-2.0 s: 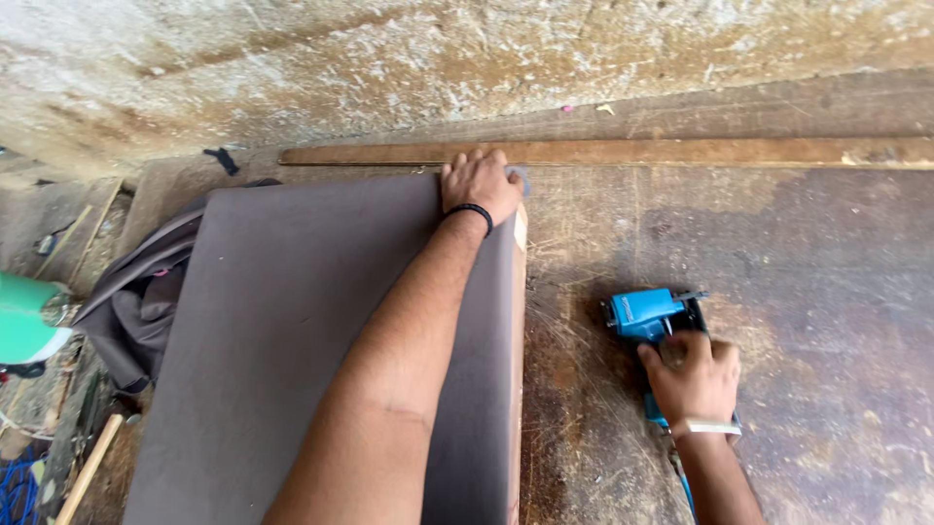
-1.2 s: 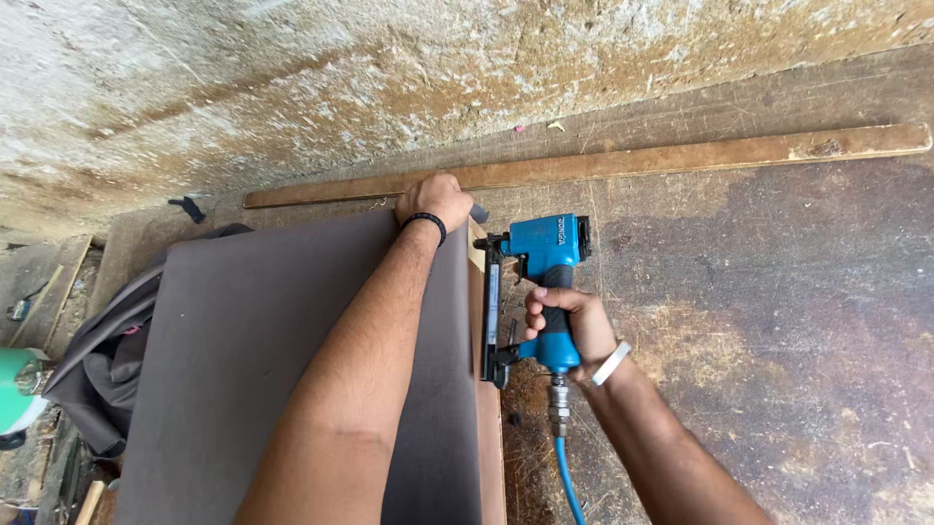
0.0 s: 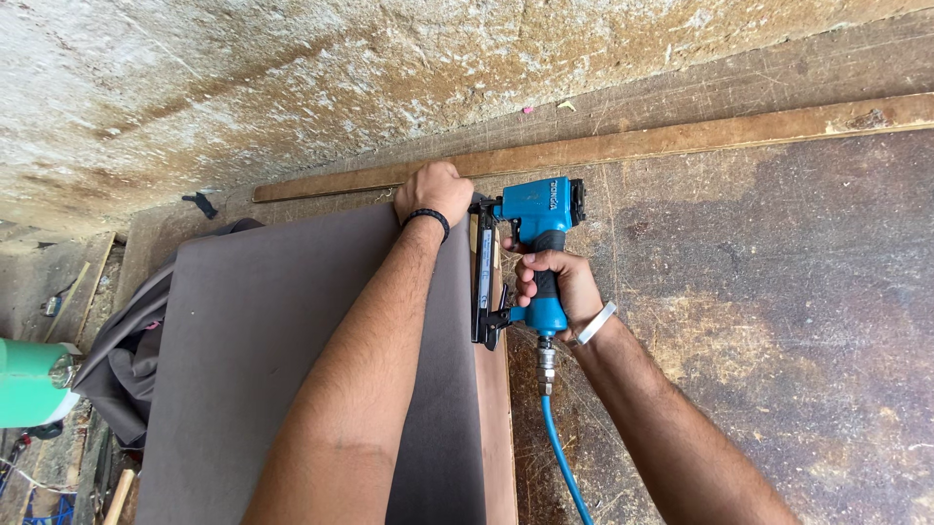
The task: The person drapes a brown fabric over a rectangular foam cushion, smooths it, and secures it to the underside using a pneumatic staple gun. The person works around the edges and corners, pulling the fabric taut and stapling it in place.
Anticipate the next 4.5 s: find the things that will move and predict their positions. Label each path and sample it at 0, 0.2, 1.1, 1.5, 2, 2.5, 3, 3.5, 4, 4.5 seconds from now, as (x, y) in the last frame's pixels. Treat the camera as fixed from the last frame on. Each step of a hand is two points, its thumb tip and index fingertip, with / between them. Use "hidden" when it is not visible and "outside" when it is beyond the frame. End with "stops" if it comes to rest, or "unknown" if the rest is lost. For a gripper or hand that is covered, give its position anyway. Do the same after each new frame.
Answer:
blue pneumatic staple gun: (531, 251) (558, 258) (584, 345) (572, 318) (579, 378) outside outside outside outside outside
brown fabric cover on cushion: (315, 430) (317, 430) (319, 490) (319, 490) (319, 490) (319, 490) (341, 505) outside outside outside
left hand: (455, 193)/(461, 192) (455, 192)/(462, 192) (488, 188)/(461, 147) outside/(375, 478) outside outside outside outside outside outside
right hand: (525, 259)/(505, 245) (553, 267)/(539, 254) (602, 374)/(599, 354) (570, 348)/(582, 317) (555, 393)/(560, 373) outside outside outside outside outside

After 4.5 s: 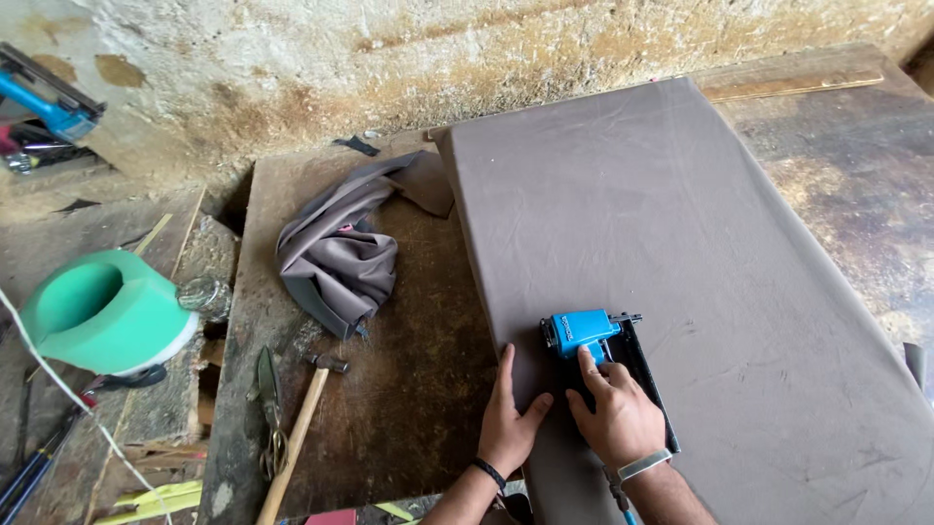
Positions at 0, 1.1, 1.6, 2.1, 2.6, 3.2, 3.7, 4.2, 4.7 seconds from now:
blue pneumatic staple gun: (601, 362) (523, 155) (522, 170) (411, 181) (429, 190) (437, 258) (591, 447) outside outside
brown fabric cover on cushion: (664, 299) (639, 252) (644, 245) (635, 243) (646, 244) (644, 265) (644, 331) stops
left hand: (549, 396)/(507, 344) (474, 114)/(476, 141) (470, 136)/(480, 154) (473, 134)/(488, 153) (484, 139)/(499, 154) (477, 138)/(492, 161) (478, 209)/(489, 207) (602, 373)/(668, 368) (721, 465)/(730, 417)
right hand: (570, 393)/(582, 347) (514, 188)/(529, 155) (506, 197)/(561, 163) (416, 224)/(445, 186) (431, 229)/(462, 199) (428, 299)/(477, 269) (558, 479)/(629, 467) outside outside

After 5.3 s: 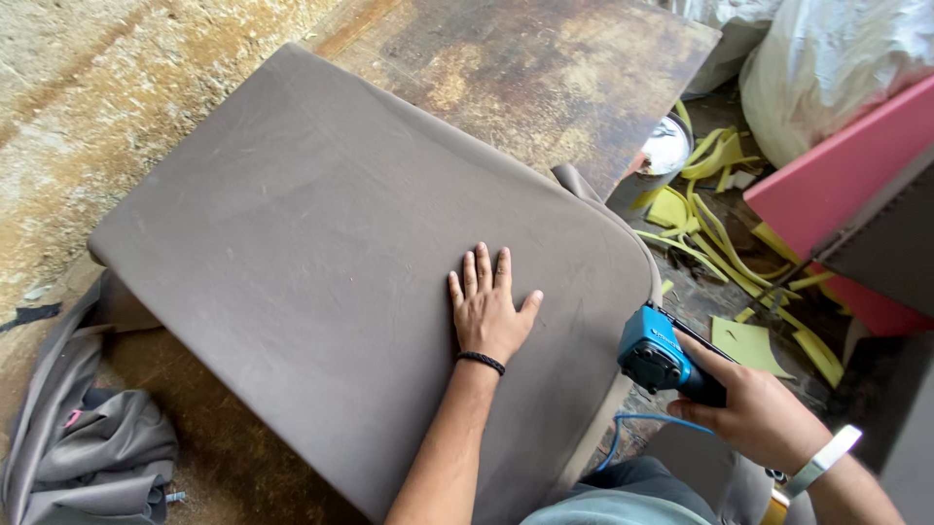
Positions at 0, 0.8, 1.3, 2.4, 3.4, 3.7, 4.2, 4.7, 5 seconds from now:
blue pneumatic staple gun: (674, 359) (559, 134) (550, 117) (550, 117) (516, 158) (510, 133) (511, 143) (530, 174) (534, 184)
brown fabric cover on cushion: (379, 284) (379, 284) (353, 249) (362, 245) (343, 254) (348, 254) (354, 252) (363, 255) (365, 253)
left hand: (535, 296)/(499, 251) (501, 189)/(461, 175) (484, 194)/(454, 175) (463, 216)/(423, 217) (475, 223)/(427, 207) (479, 224)/(427, 206) (481, 224)/(426, 202) (504, 240)/(438, 215) (512, 246)/(439, 221)
right hand: (662, 410)/(673, 329) (566, 172)/(534, 141) (467, 167)/(460, 176) (494, 212)/(495, 221) (524, 185)/(509, 179) (512, 174)/(492, 179) (508, 180)/(493, 186) (535, 205)/(520, 208) (543, 210)/(529, 217)

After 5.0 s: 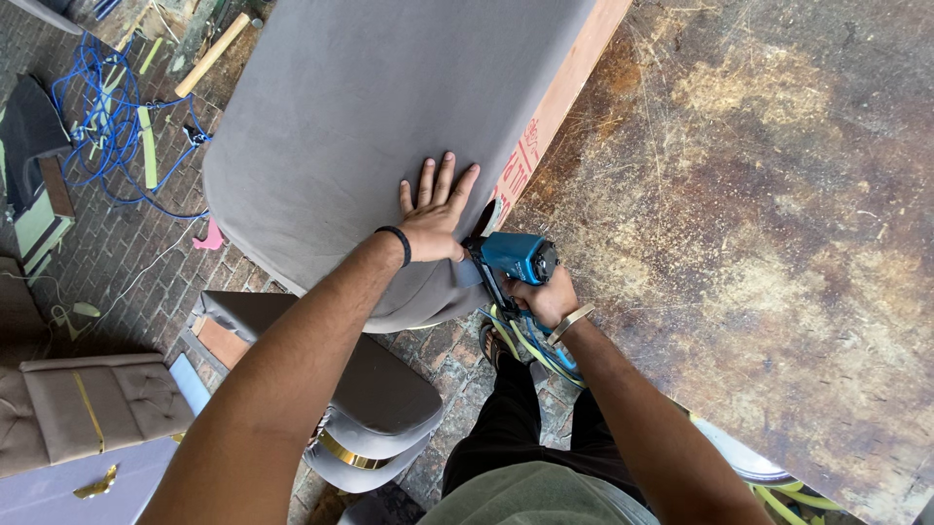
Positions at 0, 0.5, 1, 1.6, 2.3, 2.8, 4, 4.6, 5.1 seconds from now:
blue pneumatic staple gun: (514, 271) (613, 219) (590, 233) (590, 233) (592, 241) (658, 134) (651, 35) (592, 126) (547, 190)
brown fabric cover on cushion: (391, 95) (404, 59) (417, 20) (432, 1) (416, 45) stops
left hand: (457, 256)/(470, 168) (496, 176)/(473, 125) (558, 46)/outside outside outside outside (564, 61)/outside (503, 148)/(501, 99) (472, 200)/(461, 136)
right hand: (503, 288)/(500, 274) (585, 248)/(608, 202) (595, 51)/(595, 63) outside (549, 255)/(575, 244) (650, 137)/(648, 148) (644, 38)/(637, 41) (581, 133)/(577, 134) (533, 198)/(534, 200)

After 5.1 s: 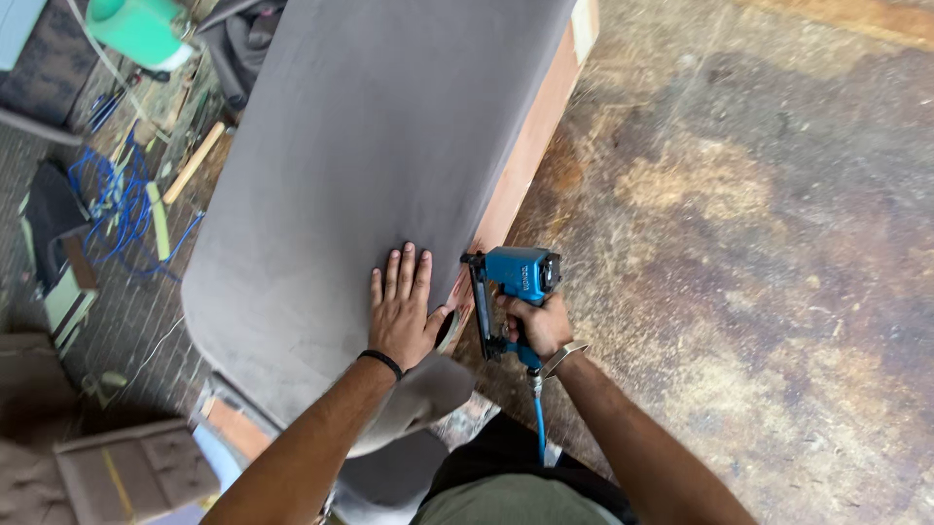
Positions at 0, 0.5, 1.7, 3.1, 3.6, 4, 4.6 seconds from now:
blue pneumatic staple gun: (514, 295) (491, 339) (291, 344) (313, 302) (327, 349) (219, 351) (185, 338)
brown fabric cover on cushion: (365, 160) (365, 160) (365, 160) (410, 193) (392, 286) (373, 289) (360, 277)
left hand: (444, 305)/(424, 249) (413, 324)/(414, 269) (354, 334)/(336, 291) (278, 231)/(296, 233) (308, 307)/(312, 309) (301, 310)/(304, 311) (292, 334)/(310, 318)
right hand: (502, 302)/(504, 302) (487, 341)/(487, 340) (343, 344)/(356, 292) (326, 338)/(347, 297) (320, 345)/(361, 352) (233, 349)/(265, 348) (204, 344)/(224, 340)

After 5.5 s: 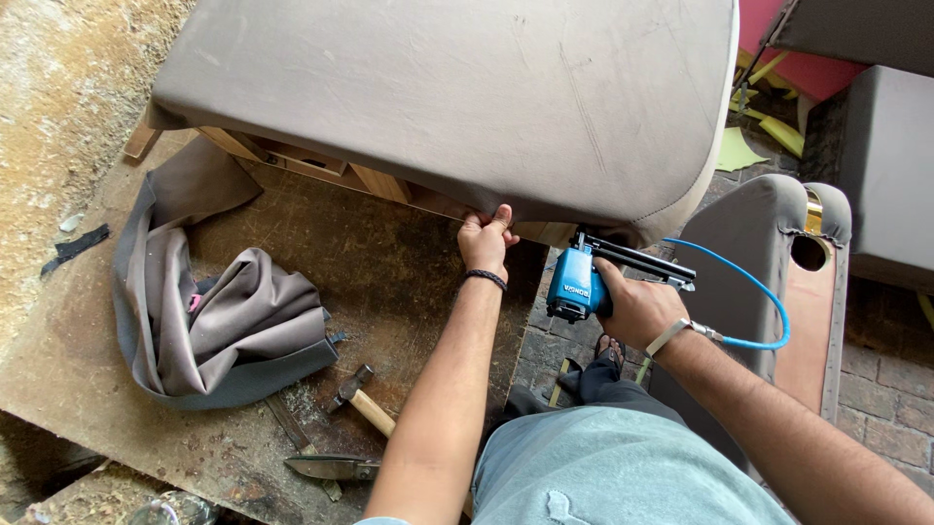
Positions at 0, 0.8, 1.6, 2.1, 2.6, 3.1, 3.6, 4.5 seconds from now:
blue pneumatic staple gun: (601, 283) (561, 268) (592, 293) (619, 311) (698, 282) (728, 205) (660, 90) (571, 80)
brown fabric cover on cushion: (467, 73) (472, 58) (467, 62) (468, 58) (462, 47) stops
left hand: (507, 201)/(503, 215) (509, 202)/(509, 197) (500, 201)/(499, 199) (475, 211)/(452, 210) (625, 166)/(590, 117) (642, 146)/(610, 100) (594, 72)/(554, 35) (503, 127)/(490, 112)
right hand: (602, 312)/(600, 256) (561, 293)/(559, 250) (590, 320)/(594, 279) (615, 343)/(624, 289) (690, 312)/(709, 262) (725, 234)/(729, 190) (663, 122)/(653, 62) (596, 123)/(548, 66)

